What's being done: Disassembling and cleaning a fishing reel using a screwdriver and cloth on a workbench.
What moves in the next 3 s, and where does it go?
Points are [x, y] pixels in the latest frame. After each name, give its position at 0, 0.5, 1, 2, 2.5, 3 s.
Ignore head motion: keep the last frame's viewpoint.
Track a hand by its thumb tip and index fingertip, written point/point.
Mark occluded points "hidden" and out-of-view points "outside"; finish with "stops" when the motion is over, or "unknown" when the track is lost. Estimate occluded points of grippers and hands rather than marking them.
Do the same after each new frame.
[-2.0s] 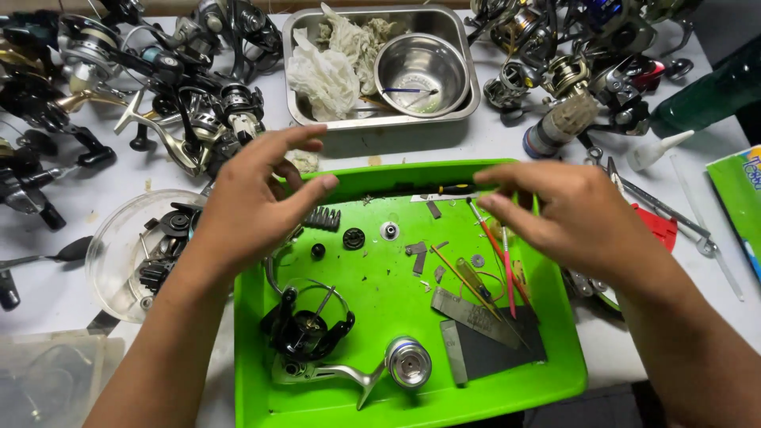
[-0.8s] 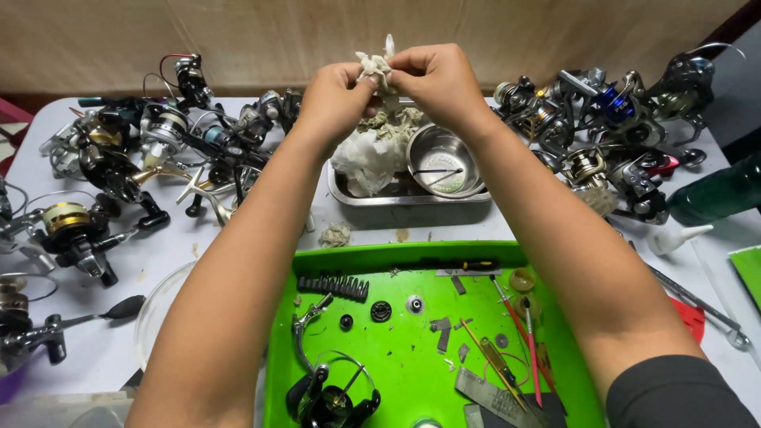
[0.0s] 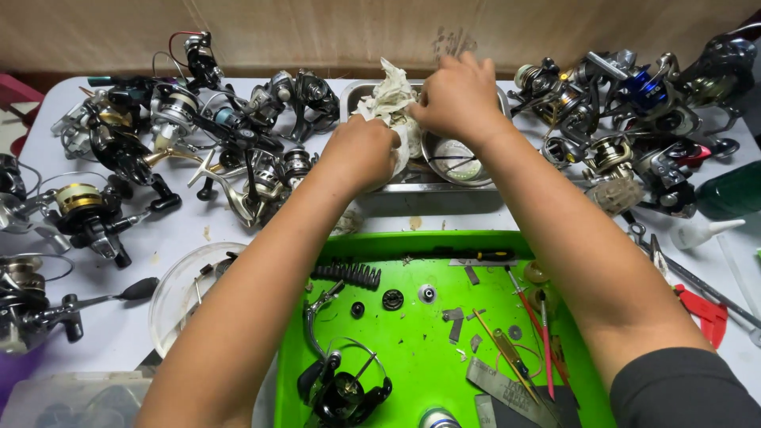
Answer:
soiled crumpled cloth: [392, 90] [404, 75] [378, 78] [392, 102] [386, 103] [415, 102]
left hand: [389, 153]/[386, 156] [398, 100]/[375, 69] [374, 73]/[373, 73] [360, 150]/[359, 153] [352, 110]/[368, 102] [331, 129]/[356, 95]
right hand: [407, 108]/[425, 111] [416, 52]/[424, 67] [380, 87]/[378, 56] [409, 88]/[404, 98] [386, 112]/[391, 117] [422, 120]/[457, 151]

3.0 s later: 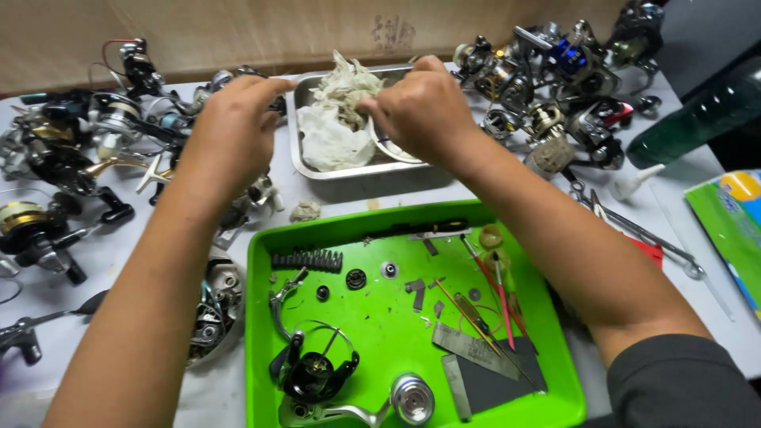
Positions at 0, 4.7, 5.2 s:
left hand: [270, 120]/[291, 84] [324, 199]/[338, 182] [330, 201]/[344, 184]

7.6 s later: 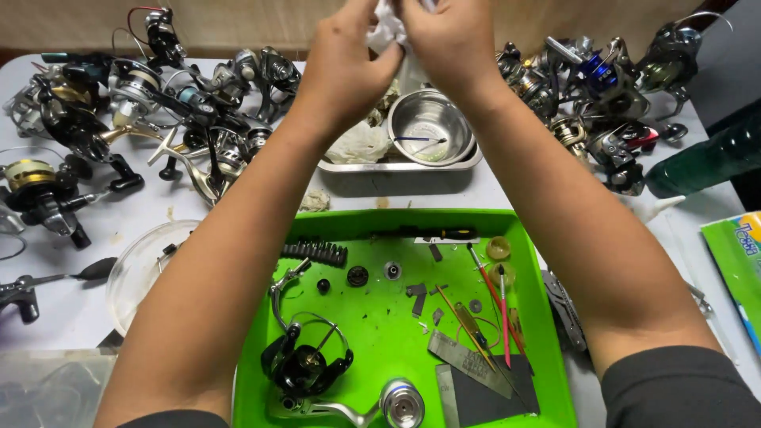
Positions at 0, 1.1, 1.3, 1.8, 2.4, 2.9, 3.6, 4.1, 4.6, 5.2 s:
clean white tissue: [386, 29] [328, 45] [317, 85] [311, 91] hidden hidden hidden hidden hidden hidden
left hand: [397, 47]/[401, 7] [294, 34]/[299, 31] [282, 58]/[290, 38] [279, 98]/[279, 74] [360, 246]/[382, 227] [359, 269]/[376, 247] [377, 244]/[388, 239] [368, 240]/[380, 229] [368, 240]/[381, 225] [368, 240]/[376, 233]

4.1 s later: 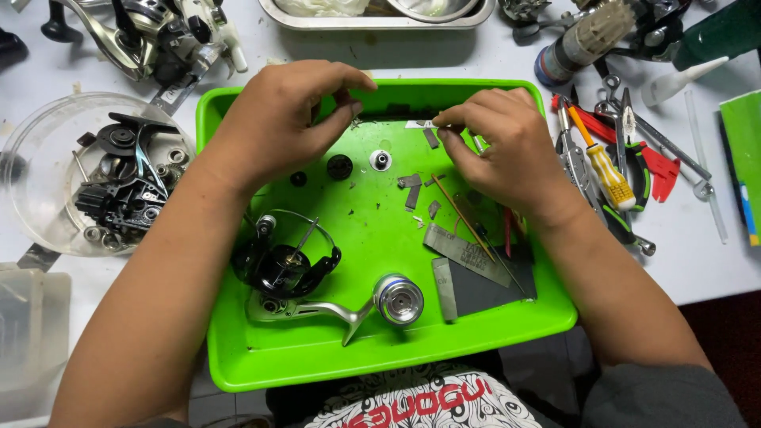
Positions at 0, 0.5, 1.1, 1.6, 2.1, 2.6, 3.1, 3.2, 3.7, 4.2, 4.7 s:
small dark sandpaper piece: hidden hidden hidden hidden hidden hidden hidden hidden [453, 227] [444, 210] [386, 124]
long grey printed sandpaper strip: [466, 253] [466, 253] [466, 253] [466, 253] [466, 253] [466, 253] [461, 248] [463, 248] [482, 257] [486, 262] [490, 267]
thin yellow stick: [461, 216] [461, 216] [461, 216] [461, 216] [461, 216] [458, 181] [485, 181] stops
left hand: [353, 109]/[370, 92] [354, 108]/[370, 86] [353, 110]/[364, 100] [356, 108]/[361, 99] [319, 78]/[329, 66] [321, 81]/[329, 68] [345, 78]/[354, 65] [370, 96]/[378, 79] [444, 221]/[429, 224] [432, 201]/[423, 219] [380, 137]/[377, 139]
right hand: [443, 133]/[438, 126] [485, 119]/[471, 110] [470, 195]/[468, 183] [503, 212]/[489, 194] [469, 193]/[472, 173] [464, 188]/[468, 167] [438, 252]/[451, 230] [443, 253]/[451, 237] [456, 239]/[446, 236] [462, 222]/[455, 226] [413, 185]/[405, 177]

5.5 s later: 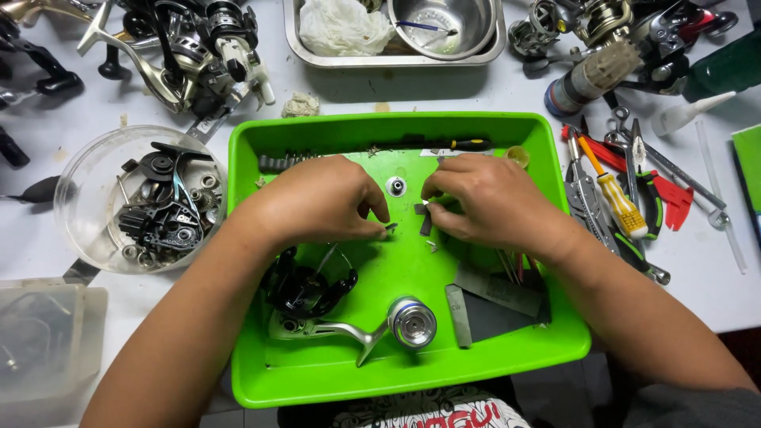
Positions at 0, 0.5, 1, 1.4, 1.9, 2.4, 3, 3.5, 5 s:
soiled crumpled cloth: hidden outside outside outside outside outside outside [373, 39] [380, 53]
left hand: [378, 218]/[379, 217] [355, 20]/[360, 9] outside outside outside outside outside [359, 5]/outside [371, 25]/outside
right hand: [431, 206]/[430, 197] [436, 188]/[435, 180] [436, 179]/[435, 174] outside outside outside outside [369, 6]/outside [376, 9]/[369, 11]

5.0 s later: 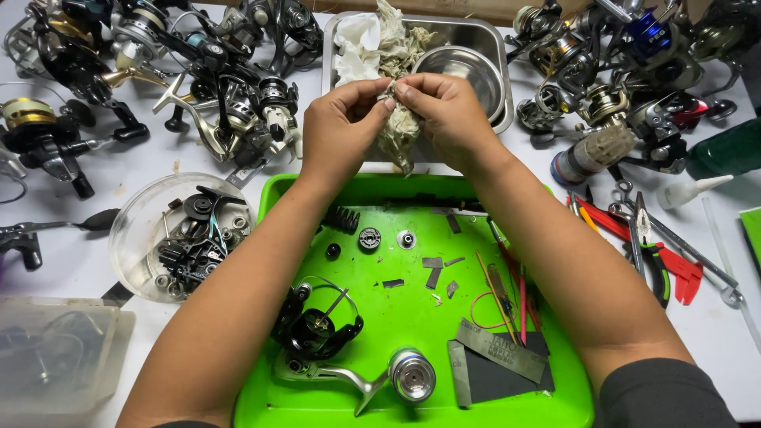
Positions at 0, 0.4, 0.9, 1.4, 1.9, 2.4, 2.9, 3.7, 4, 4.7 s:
soiled crumpled cloth: [398, 125] [391, 129] [397, 129] [388, 122] [389, 122] [391, 122] [395, 124] [382, 122] [381, 60] hidden
left hand: [392, 104]/[390, 83] [386, 102]/[389, 87] [390, 104]/[389, 83] [383, 97]/[383, 83] [383, 96]/[387, 83] [384, 95]/[389, 84] [387, 97]/[390, 92] [377, 89]/[380, 81] [374, 43]/[383, 30] unknown
right hand: [398, 89]/[392, 90] [389, 96]/[386, 91] [396, 86]/[392, 91] [392, 91]/[384, 86] [392, 93]/[388, 81] [391, 91]/[389, 83] [392, 89]/[392, 80] [388, 100]/[390, 92] [442, 21]/[449, 29] [439, 156]/[447, 141]

